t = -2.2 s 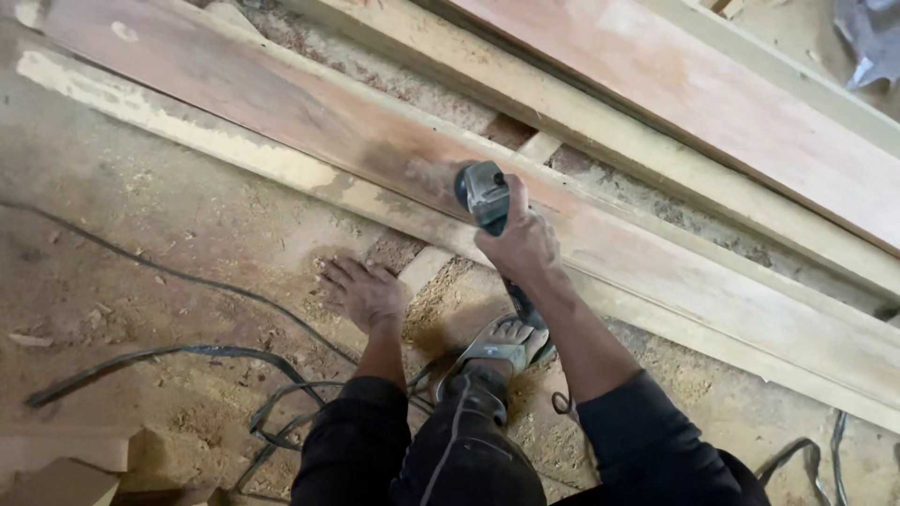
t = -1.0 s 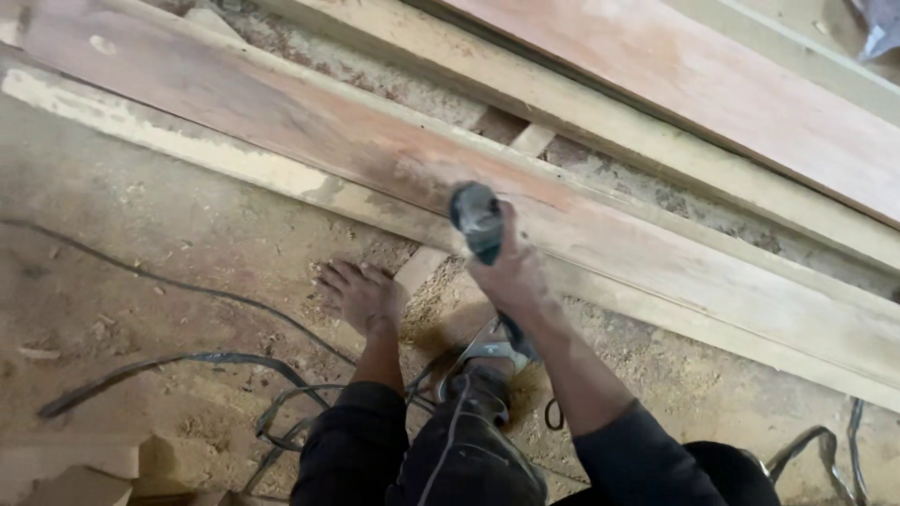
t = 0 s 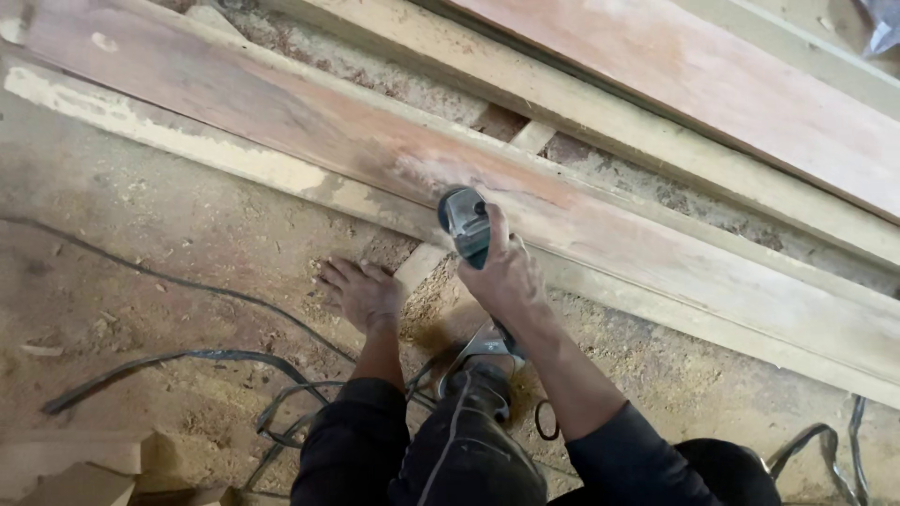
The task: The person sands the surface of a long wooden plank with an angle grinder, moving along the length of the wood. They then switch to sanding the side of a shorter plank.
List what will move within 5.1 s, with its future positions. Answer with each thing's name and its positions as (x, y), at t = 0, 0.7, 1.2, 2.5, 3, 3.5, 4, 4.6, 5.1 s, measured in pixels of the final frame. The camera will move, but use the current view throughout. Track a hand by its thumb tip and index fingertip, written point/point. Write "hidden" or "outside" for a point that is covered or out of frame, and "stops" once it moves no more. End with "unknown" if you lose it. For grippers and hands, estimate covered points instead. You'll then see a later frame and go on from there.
teal corded angle grinder: (477, 256) (581, 290) (534, 255) (502, 228) (553, 237) (454, 213) (576, 250) (478, 234) (541, 275)
right hand: (461, 268)/(486, 210) (551, 291)/(590, 242) (509, 259)/(545, 205) (480, 229)/(516, 180) (519, 227)/(564, 182) (435, 216)/(471, 160) (542, 235)/(594, 197) (460, 238)/(496, 181) (511, 279)/(552, 227)

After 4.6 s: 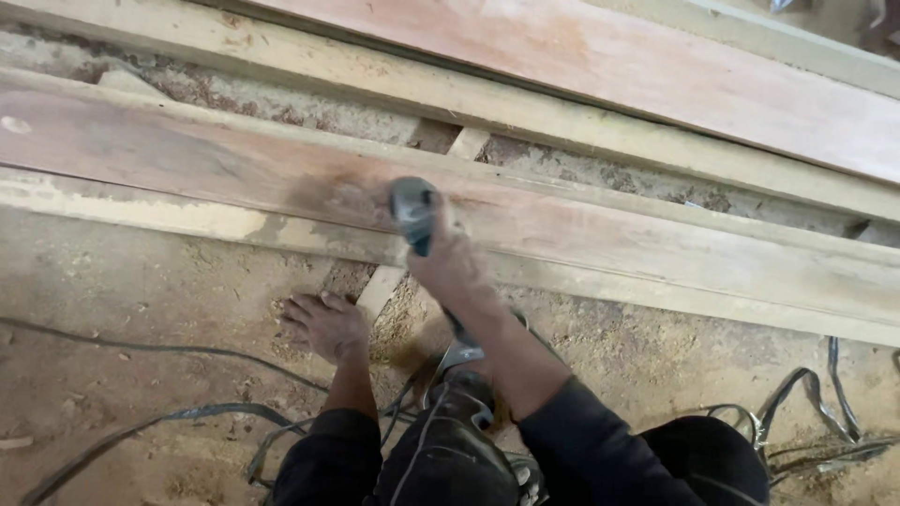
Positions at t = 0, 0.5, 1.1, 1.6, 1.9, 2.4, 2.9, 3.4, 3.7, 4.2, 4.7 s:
teal corded angle grinder: (425, 247) (491, 277) (500, 288) (434, 273) (484, 282) (531, 298) (587, 315) (398, 271) (534, 289) (474, 278) (697, 348)
right hand: (408, 255)/(433, 193) (461, 287)/(495, 229) (477, 298)/(507, 239) (416, 283)/(440, 220) (457, 297)/(489, 232) (504, 297)/(541, 251) (557, 309)/(596, 272) (386, 289)/(407, 224) (503, 289)/(542, 235) (452, 288)/(482, 233) (695, 317)/(740, 306)

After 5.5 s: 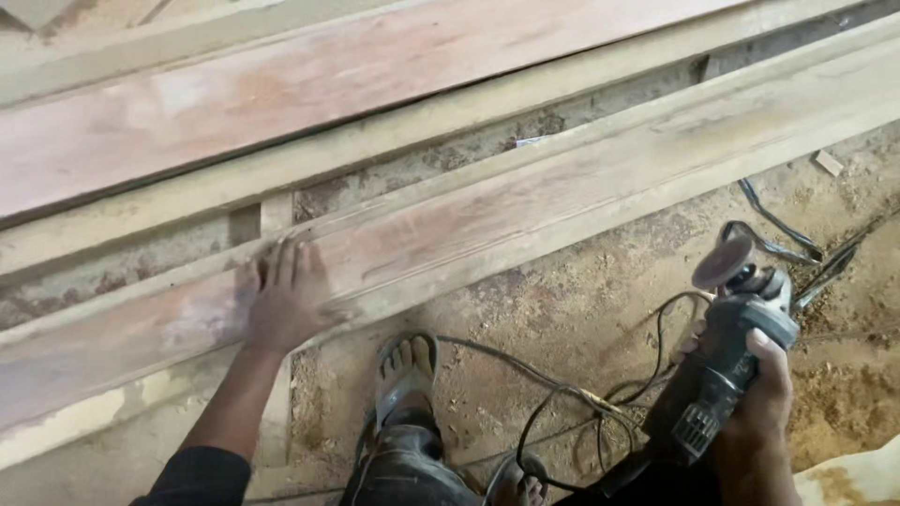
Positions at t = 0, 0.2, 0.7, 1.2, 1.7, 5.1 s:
teal corded angle grinder: (724, 358) (740, 375) (768, 403) (790, 402) (786, 399) (427, 237)
left hand: (355, 312)/(307, 239) (349, 311)/(300, 247) (392, 288)/(358, 222) (536, 228)/(516, 182) (347, 261)/(299, 236) unknown
right hand: (751, 337)/(713, 307) (771, 355)/(731, 329) (803, 392)/(757, 356) (849, 398)/(789, 355) (838, 388)/(780, 342) (411, 228)/(436, 175)

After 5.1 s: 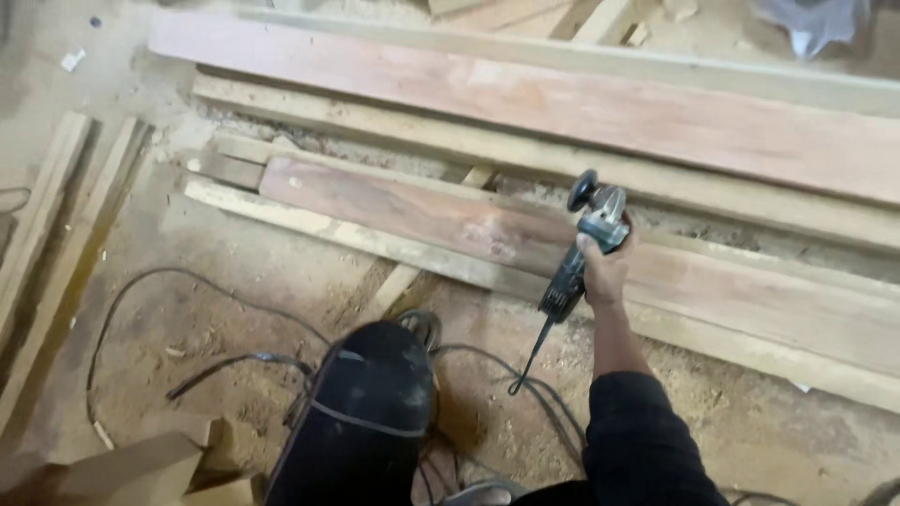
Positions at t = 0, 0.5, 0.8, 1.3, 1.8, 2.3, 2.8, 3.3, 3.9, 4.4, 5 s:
teal corded angle grinder: (585, 249) (584, 251) (591, 251) (602, 260) (485, 251) (391, 252) (333, 222) (289, 213) (273, 205) (296, 216) (275, 208)
narrow pinkish plank with pale patches: (584, 259) (584, 259) (584, 259) (584, 259) (582, 241) (556, 225) (601, 247) stops
right hand: (578, 232)/(626, 209) (578, 233)/(625, 212) (578, 236)/(625, 216) (607, 242)/(644, 231) (493, 249)/(510, 229) (392, 242)/(422, 226) (317, 217)/(354, 178) (276, 215)/(300, 178) (259, 208)/(282, 172) (282, 213)/(311, 182) (261, 210)/(284, 176)

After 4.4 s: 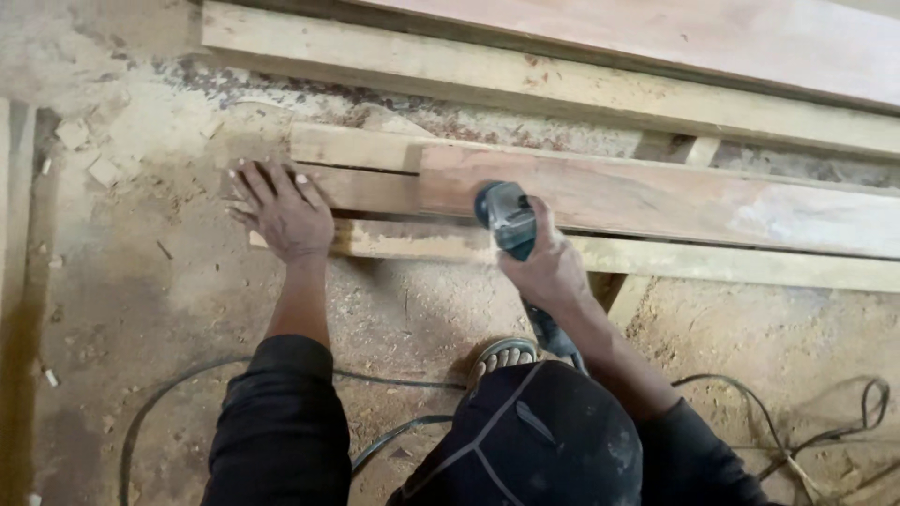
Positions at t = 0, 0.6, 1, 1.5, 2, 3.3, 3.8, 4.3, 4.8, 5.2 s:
teal corded angle grinder: (523, 257) (476, 250) (531, 255) (497, 237) (499, 235) (515, 215) (513, 209) (495, 211) (505, 201) (572, 213)
right hand: (497, 256)/(524, 200) (453, 257)/(468, 195) (499, 253)/(528, 196) (470, 245)/(487, 182) (471, 242)/(488, 179) (482, 214)/(505, 157) (482, 206)/(507, 150) (467, 206)/(490, 151) (479, 196)/(506, 143) (550, 201)/(583, 156)

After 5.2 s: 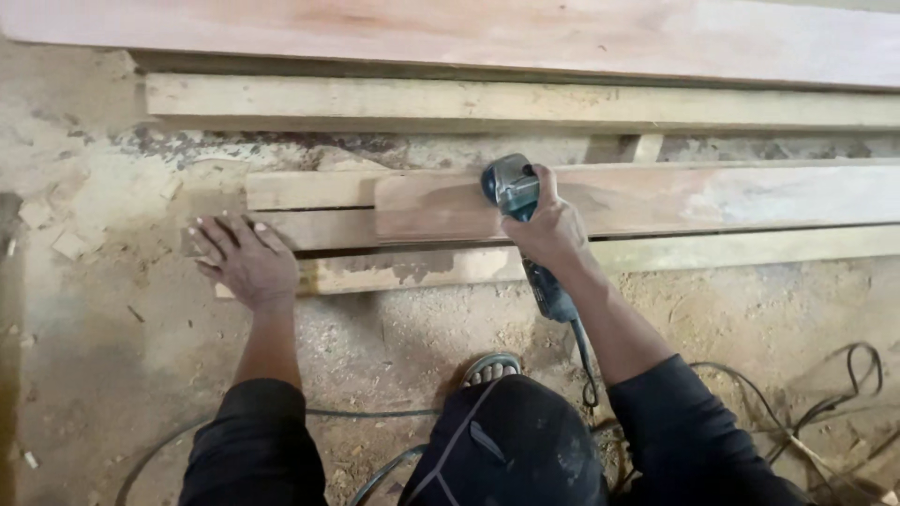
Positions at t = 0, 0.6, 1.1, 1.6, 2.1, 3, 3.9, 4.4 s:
teal corded angle grinder: (526, 228) (640, 229) (502, 240) (547, 227) (522, 237) (606, 234) (532, 263) (532, 250)
right hand: (502, 219)/(528, 172) (628, 219)/(655, 178) (492, 242)/(502, 190) (531, 221)/(555, 171) (500, 225)/(526, 178) (587, 219)/(617, 177) (516, 257)/(536, 206) (513, 238)/(538, 190)

